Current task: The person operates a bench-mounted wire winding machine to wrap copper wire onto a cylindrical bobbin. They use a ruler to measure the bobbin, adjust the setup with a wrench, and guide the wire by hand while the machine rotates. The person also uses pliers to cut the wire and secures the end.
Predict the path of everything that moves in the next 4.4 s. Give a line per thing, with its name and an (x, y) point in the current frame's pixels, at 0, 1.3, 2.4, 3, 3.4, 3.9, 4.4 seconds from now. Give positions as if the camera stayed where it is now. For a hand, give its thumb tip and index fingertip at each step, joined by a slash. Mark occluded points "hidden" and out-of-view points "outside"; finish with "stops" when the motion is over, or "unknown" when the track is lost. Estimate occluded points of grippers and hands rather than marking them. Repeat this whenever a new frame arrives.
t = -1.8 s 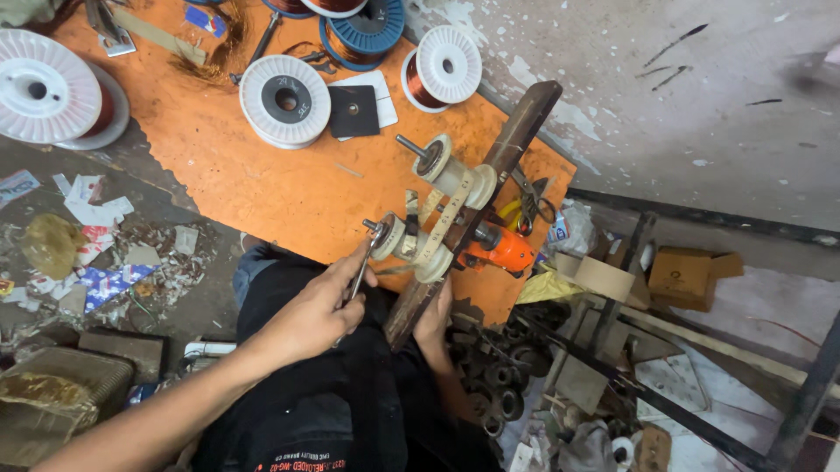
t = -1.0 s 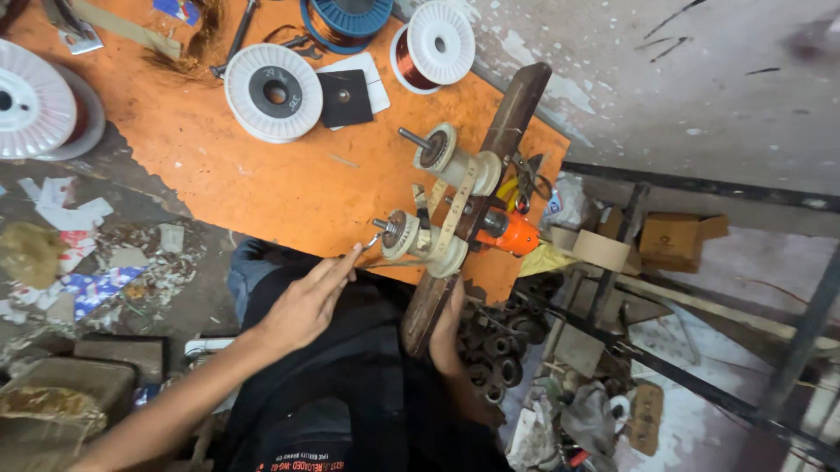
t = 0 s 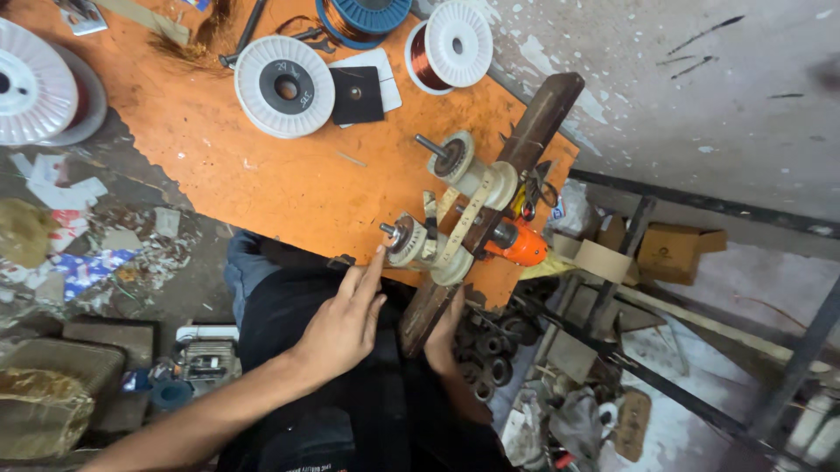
small silver wrench: (378, 257) (370, 249) hidden hidden (358, 191) stops
beige measuring tape: (463, 223) (463, 223) (463, 223) (455, 237) (478, 235) (480, 231) (466, 246)
wooden winding arm with two cream bobbins: (483, 218) (483, 215) (472, 212) (457, 215) (461, 218) (471, 215) (458, 219)
left hand: (379, 302)/(377, 250) (358, 308)/(370, 239) (331, 265)/(337, 227) (386, 203)/(379, 187) (455, 220)/(443, 190) (461, 214)/(447, 190) (443, 224)/(428, 198)
right hand: (444, 284)/(440, 270) (441, 283)/(438, 266) (465, 277)/(444, 262) (394, 292)/(403, 261) (391, 282)/(394, 264) (390, 276)/(405, 243) (379, 292)/(382, 273)

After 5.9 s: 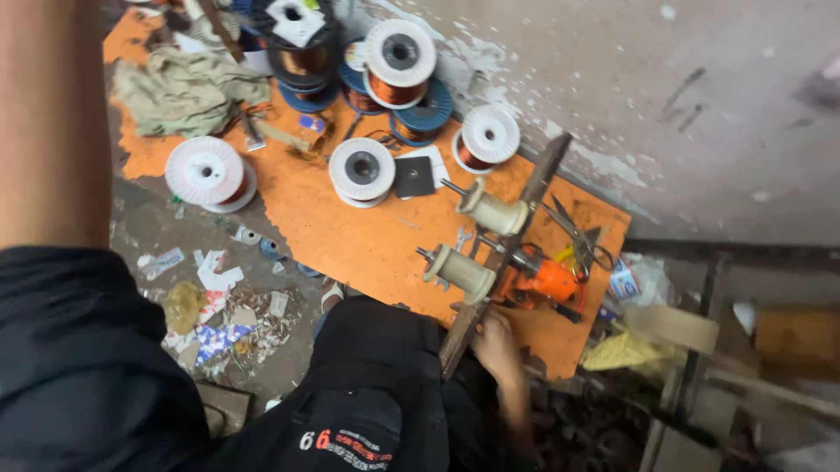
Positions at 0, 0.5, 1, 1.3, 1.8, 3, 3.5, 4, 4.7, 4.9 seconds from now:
beige measuring tape: hidden (273, 160) (291, 132) stops
wooden winding arm with two cream bobbins: (499, 252) (462, 227) (452, 202) (451, 209) (502, 205) (506, 224) stops
orange crank handle with black grip: (567, 311) (551, 278) (529, 256) (528, 264) hidden (565, 278) stops
thin copper wire strand: hidden hidden hidden hidden hidden (495, 309) (442, 224) (436, 213) (455, 238) (438, 231)
right hand: (467, 324)/(457, 306) (583, 277)/(587, 268) (533, 261)/(543, 264) (532, 263)/(542, 263) (468, 302)/(467, 287) (511, 302)/(506, 293) (487, 297)/(485, 285) (502, 299)/(499, 289) (493, 231)/(493, 224) (486, 213)/(485, 209)

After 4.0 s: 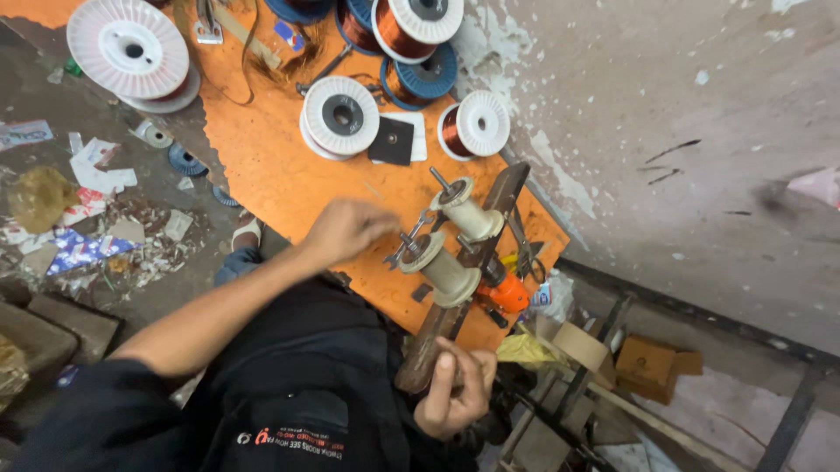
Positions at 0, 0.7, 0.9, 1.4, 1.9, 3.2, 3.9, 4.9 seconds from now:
wooden winding arm with two cream bobbins: (470, 256) (470, 256) (470, 256) (470, 256) (470, 256) (464, 253) (432, 210) (469, 205)
orange crank handle with black grip: (493, 316) (493, 316) (493, 316) (493, 316) (493, 316) (493, 316) (493, 298) (496, 301)
thin copper wire strand: (400, 231) (413, 265) (396, 249) (400, 250) (405, 251) (404, 239) (345, 246) (358, 245)
left hand: (400, 228)/(404, 222) (405, 271)/(413, 262) (397, 253)/(399, 242) (381, 237)/(394, 229) (397, 251)/(401, 244) (399, 227)/(408, 226) (334, 250)/(341, 248) (346, 247)/(350, 249)
right hand: (449, 352)/(447, 338) (459, 275)/(460, 264) (457, 252)/(455, 243) (453, 307)/(449, 295) (471, 350)/(467, 334) (392, 390)/(398, 397) (461, 311)/(485, 299) (490, 311)/(493, 320)

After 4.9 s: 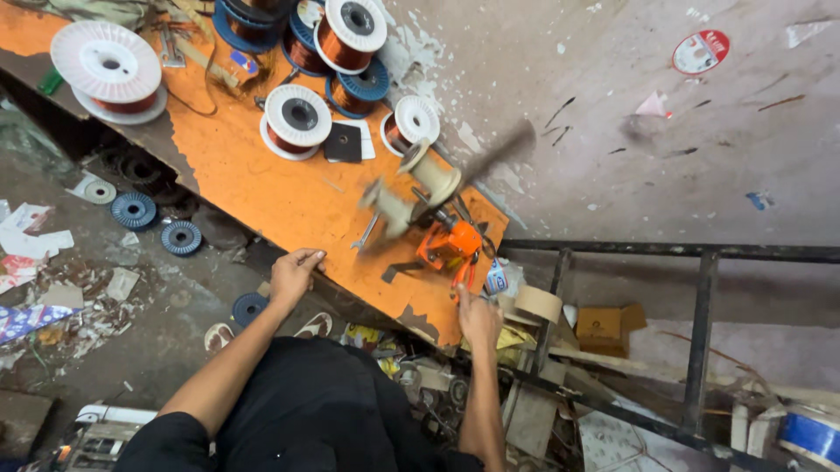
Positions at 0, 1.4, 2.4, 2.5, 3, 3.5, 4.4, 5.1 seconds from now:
wooden winding arm with two cream bobbins: (423, 203) (412, 204) (417, 210) (418, 203) (414, 209) stops
orange crank handle with black grip: (463, 278) (457, 264) (479, 256) (458, 265) (501, 272) (456, 268) (459, 270) (482, 244)
right hand: (460, 287)/(464, 299) (455, 256)/(461, 259) (475, 232)/(477, 252) (459, 251)/(461, 267) (530, 246)/(522, 266) (456, 259)/(458, 269) (453, 262)/(458, 266) (497, 224)/(491, 243)

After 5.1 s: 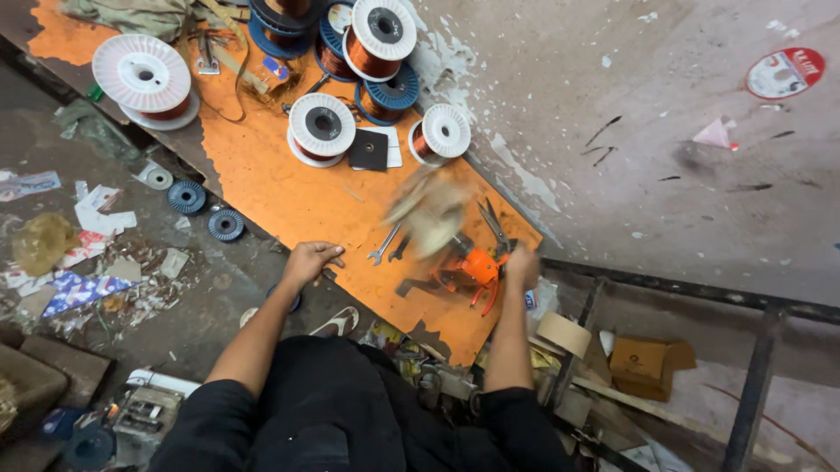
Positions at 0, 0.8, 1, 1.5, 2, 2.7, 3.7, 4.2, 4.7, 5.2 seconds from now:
orange crank handle with black grip: (503, 261) (510, 259) (477, 282) (521, 276) (479, 302) (470, 298) (500, 303) (475, 285) (522, 267) (485, 308)
right hand: (521, 242)/(513, 261) (536, 236)/(531, 254) (482, 258)/(477, 274) (556, 251)/(549, 271) (486, 303)/(483, 319) (474, 296)/(472, 312) (531, 296)/(525, 313) (474, 279)/(479, 284) (559, 241)/(552, 263) (498, 311)/(494, 327)

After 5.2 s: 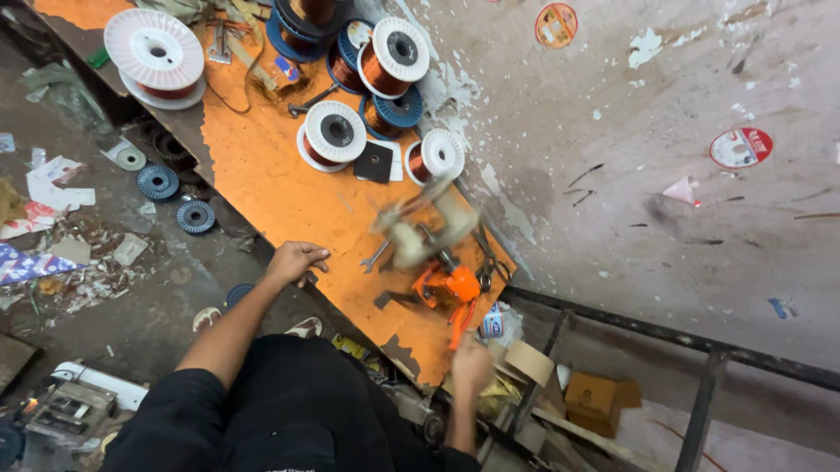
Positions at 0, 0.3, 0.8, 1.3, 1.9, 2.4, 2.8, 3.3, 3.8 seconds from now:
orange crank handle with black grip: (459, 325) (499, 291) (449, 320) (491, 284) (473, 311) (482, 279) (458, 305) (503, 291) (461, 310)
right hand: (473, 328)/(467, 345) (537, 273)/(526, 292) (452, 319)/(449, 330) (523, 262)/(516, 279) (483, 318)/(478, 338) (502, 261)/(499, 273) (461, 310)/(457, 320) (539, 269)/(532, 289) (462, 307)/(460, 325)

